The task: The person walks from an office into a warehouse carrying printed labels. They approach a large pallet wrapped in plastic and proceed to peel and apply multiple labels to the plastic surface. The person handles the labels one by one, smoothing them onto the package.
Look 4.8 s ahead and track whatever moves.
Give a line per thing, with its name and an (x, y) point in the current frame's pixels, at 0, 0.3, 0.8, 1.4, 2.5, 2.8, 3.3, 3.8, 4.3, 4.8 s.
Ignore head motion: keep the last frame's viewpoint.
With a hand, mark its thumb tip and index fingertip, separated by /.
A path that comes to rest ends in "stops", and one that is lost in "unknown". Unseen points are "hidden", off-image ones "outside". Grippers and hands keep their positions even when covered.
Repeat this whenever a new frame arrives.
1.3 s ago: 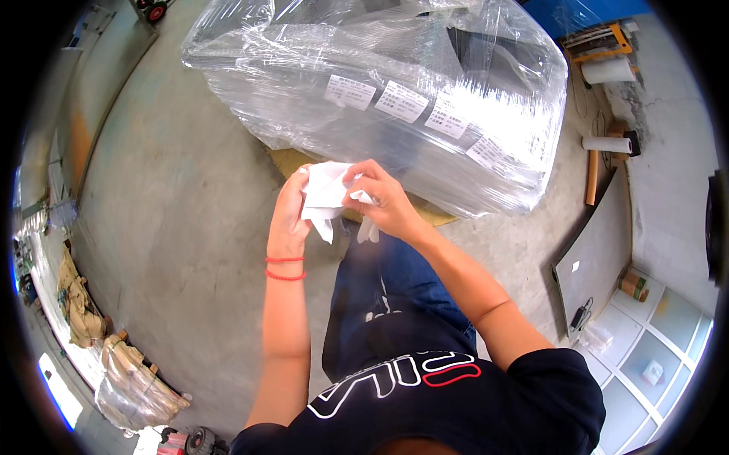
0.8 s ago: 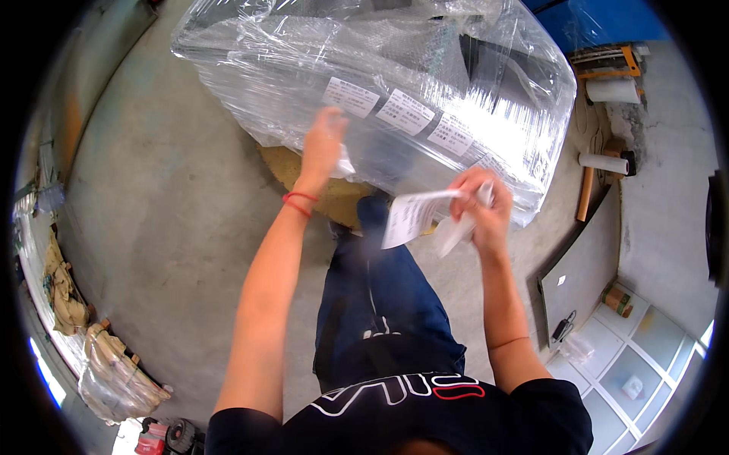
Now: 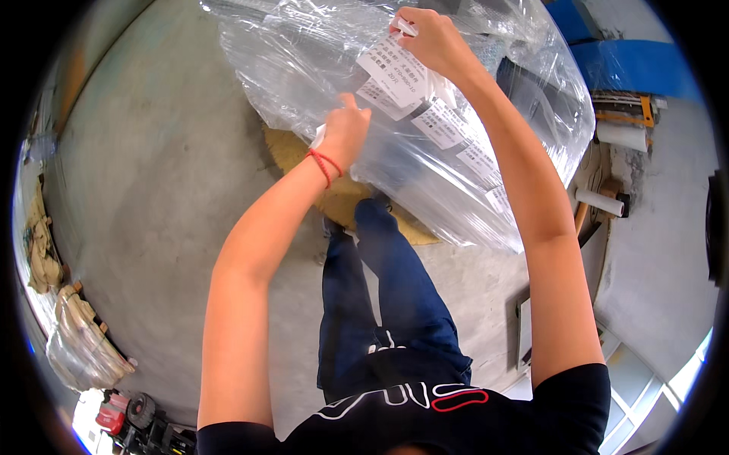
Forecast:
white printed label: (394, 72) (366, 84) (327, 75) (330, 72) (341, 63) stops
crumpled white backing paper: (406, 27) (354, 45) (368, 63) (384, 85) (408, 90) (450, 140) (401, 266) (386, 142) (387, 143) (401, 190)
white backing paper sheet: (319, 135) (302, 135) (302, 141) (306, 141) (310, 127) (327, 212) (322, 330) (341, 177) (345, 126) (342, 139)
left hand: (351, 123)/(354, 114) (331, 123)/(335, 113) (330, 127)/(333, 117) (333, 133)/(332, 116) (342, 113)/(344, 104) (314, 180)/(325, 158) (333, 303)/(335, 290) (345, 138)/(345, 141) (346, 98)/(344, 91) (349, 103)/(348, 102)
right hand: (398, 38)/(396, 29) (364, 52)/(355, 45) (327, 57)/(315, 49) (349, 50)/(324, 42) (388, 83)/(359, 74) (426, 117)/(406, 105) (370, 229)/(365, 224) (366, 108)/(366, 92) (361, 106)/(365, 101) (389, 156)/(395, 158)

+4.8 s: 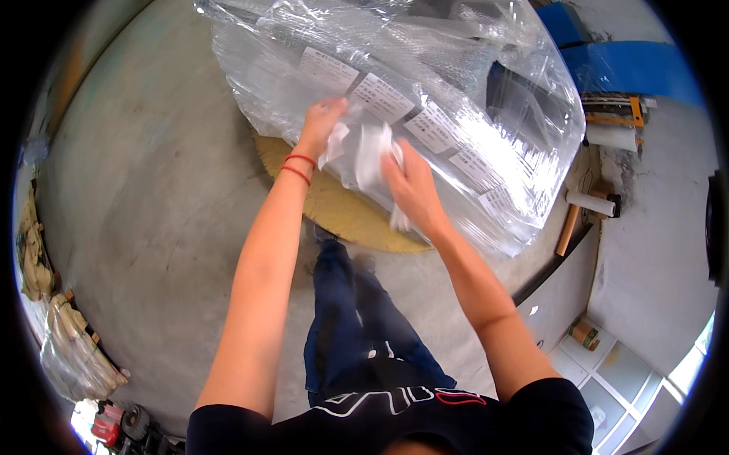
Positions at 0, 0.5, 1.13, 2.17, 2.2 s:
crumpled white backing paper: (396, 193) (423, 326) outside outside outside
white backing paper sheet: (335, 143) (385, 342) hidden hidden hidden
left hand: (343, 107)/(342, 106) (384, 316)/(397, 310) outside outside outside
right hand: (385, 158)/(390, 160) (420, 328)/(424, 310) outside outside outside

